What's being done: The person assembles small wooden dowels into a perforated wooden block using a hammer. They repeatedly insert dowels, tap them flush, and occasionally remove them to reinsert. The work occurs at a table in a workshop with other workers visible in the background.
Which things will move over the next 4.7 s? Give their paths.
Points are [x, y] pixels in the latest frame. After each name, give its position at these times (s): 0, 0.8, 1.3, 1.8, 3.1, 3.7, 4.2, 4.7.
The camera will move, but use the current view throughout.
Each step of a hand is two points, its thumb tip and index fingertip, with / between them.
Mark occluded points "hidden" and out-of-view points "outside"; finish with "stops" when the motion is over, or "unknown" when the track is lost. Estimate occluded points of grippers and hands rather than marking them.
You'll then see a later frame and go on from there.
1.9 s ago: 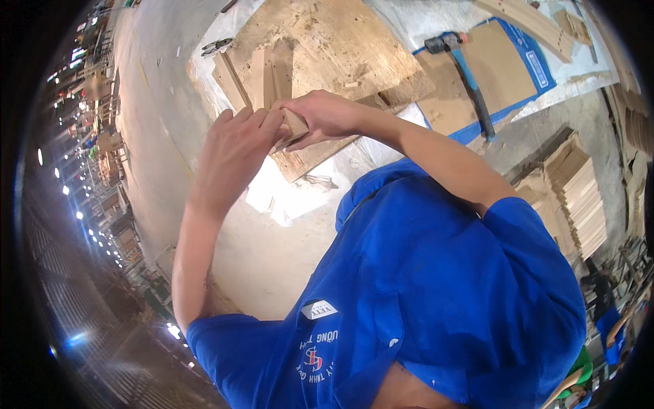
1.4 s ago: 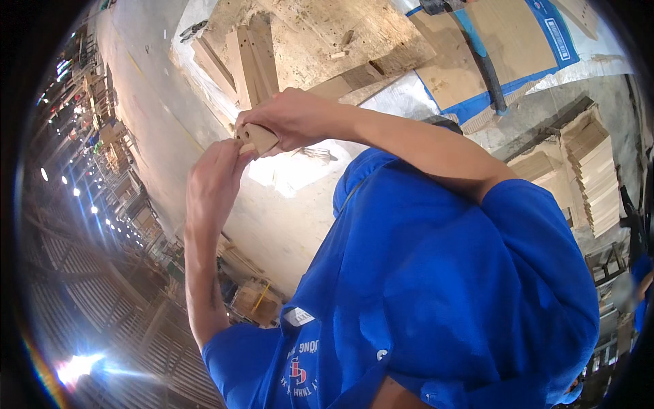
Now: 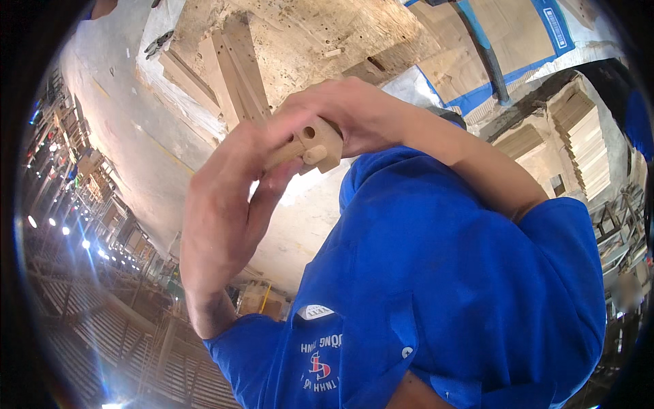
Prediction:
bundle of drilled wooden pieces: [319, 143] [313, 150] [299, 156] [301, 153] [299, 145] stops
left hand: [291, 154]/[303, 120] [284, 159]/[312, 123] [269, 170]/[295, 135] [272, 167]/[298, 125] [273, 168]/[283, 141] [274, 155]/[283, 134] [273, 155]/[286, 130] [255, 162]/[276, 136]
right hand: [311, 162]/[285, 124] [305, 167]/[289, 131] [299, 175]/[281, 140] [302, 166]/[281, 135] [301, 174]/[269, 140] [306, 172]/[278, 141] stops

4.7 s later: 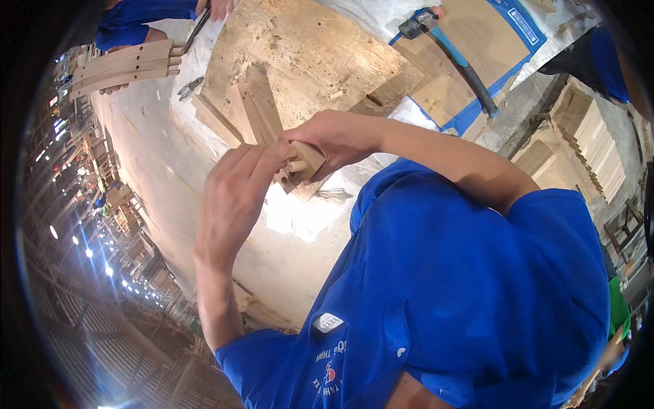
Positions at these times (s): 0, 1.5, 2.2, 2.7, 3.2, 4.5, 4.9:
bundle of drilled wooden pieces: [304, 164] [292, 176] [293, 166] [295, 150] [290, 173] [300, 158] [289, 159]
blue-handled hammer: [456, 54] [456, 54] [456, 54] [456, 54] [441, 46] [319, 221] [307, 196]
left hand: [268, 169]/[283, 147] [272, 184]/[272, 168] [321, 156]/[254, 170] [314, 140]/[267, 148] [318, 155]/[268, 161] [320, 147]/[275, 152] [317, 147]/[271, 151]
right hand: [309, 183]/[289, 158] [301, 192]/[273, 173] [308, 176]/[285, 148] [320, 162]/[298, 127] [450, 53]/[458, 37] [380, 177]/[387, 155] [372, 159]/[379, 133]

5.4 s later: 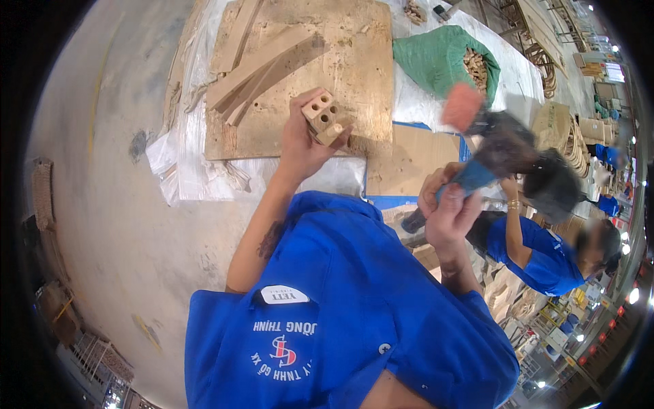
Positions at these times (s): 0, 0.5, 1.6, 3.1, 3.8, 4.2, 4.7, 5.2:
bundle of drilled wooden pieces: [326, 119] [313, 117] [318, 110] [348, 140] [340, 130] [323, 130] [331, 130] [339, 115]
blue-handled hammer: [480, 172] [400, 146] [445, 150] [414, 171] stops
small wooden dowel: hidden hidden hidden hidden [345, 84] [349, 103] [356, 111] hidden
left hand: [348, 130]/[320, 92] [340, 130]/[310, 92] [341, 129]/[316, 86] [337, 126]/[330, 94] [339, 84]/[347, 81] [344, 108]/[348, 99] [352, 116]/[358, 108] [349, 45]/[359, 23]
right hand: [431, 173]/[424, 162] [394, 170]/[396, 170] [420, 173]/[422, 154] [331, 153]/[336, 119] [333, 143]/[338, 112] [314, 142]/[324, 111] [321, 144]/[331, 112] [327, 134]/[340, 106]

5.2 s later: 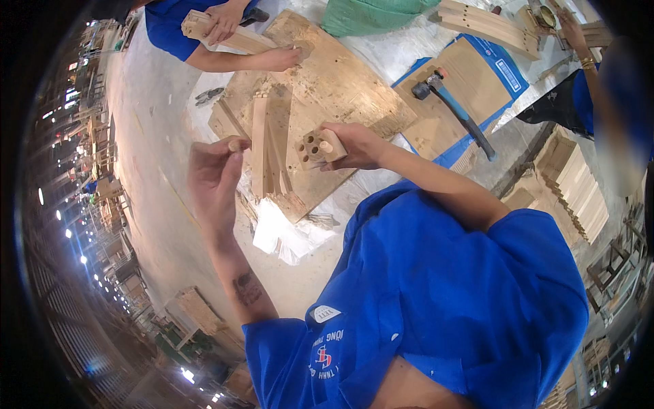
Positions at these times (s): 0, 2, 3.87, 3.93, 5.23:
bundle of drilled wooden pieces: [322, 148] [310, 158] [347, 141] [352, 142] [315, 156]
left hand: [235, 152]/[225, 129] outside [298, 152]/[308, 156] [301, 156]/[313, 159] [288, 182]/[281, 175]
right hand: [326, 169]/[316, 141] [322, 178]/[304, 150] [349, 168]/[340, 145] [355, 163]/[348, 143] [314, 180]/[308, 147]

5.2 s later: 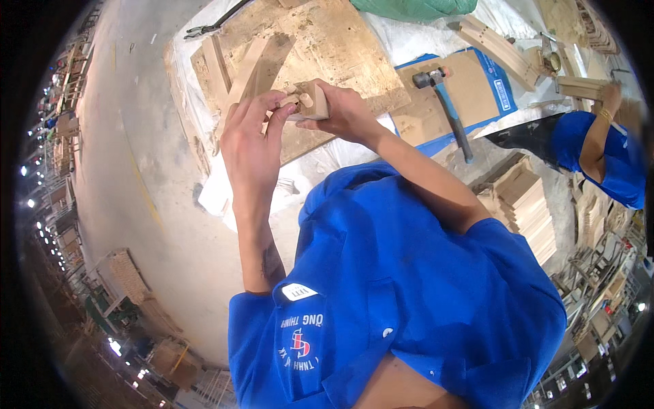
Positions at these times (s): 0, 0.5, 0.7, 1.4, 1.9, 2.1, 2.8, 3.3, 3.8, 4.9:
small wooden dowel: [289, 100] [292, 98] [289, 95] [281, 90] [287, 92] [292, 91] [303, 91] [296, 93] [285, 102] hidden
left hand: [287, 108]/[280, 99] [296, 105]/[286, 97] [299, 98]/[283, 96] [290, 95]/[281, 94] [295, 104]/[293, 95] [296, 108]/[297, 100] [297, 106]/[293, 97] [299, 102]/[291, 102] [292, 112]/[286, 109] [288, 121]/[281, 108]

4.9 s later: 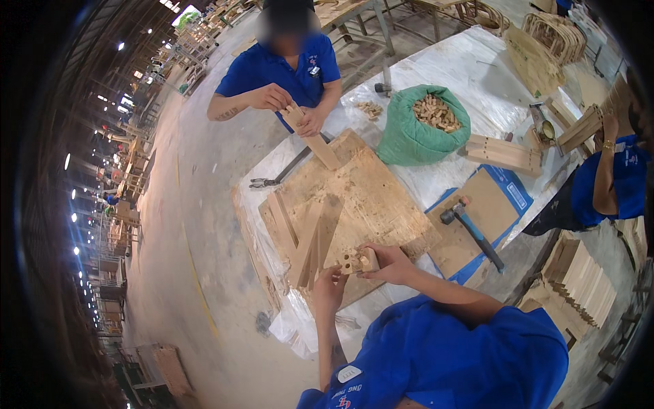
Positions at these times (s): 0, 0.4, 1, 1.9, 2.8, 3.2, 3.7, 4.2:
bundle of drilled wooden pieces: [360, 262] [360, 261] [357, 259] [359, 254] [370, 247] [360, 255] [360, 255] [394, 255]
small wooden dowel: hidden hidden hidden hidden [329, 240] [341, 246] [340, 246] hidden
left hand: [346, 274]/[339, 263] [354, 267]/[342, 249] [342, 267]/[335, 262] [316, 255]/[320, 256] [323, 245]/[328, 238] [334, 246]/[334, 240] [339, 252]/[340, 243] [367, 259]/[362, 257]
right hand: [361, 276]/[356, 250] [363, 275]/[359, 251] [360, 273]/[359, 250] [359, 271]/[361, 244] [363, 269]/[360, 241] [360, 270]/[354, 246] [358, 274]/[356, 246] [380, 266]/[382, 250]

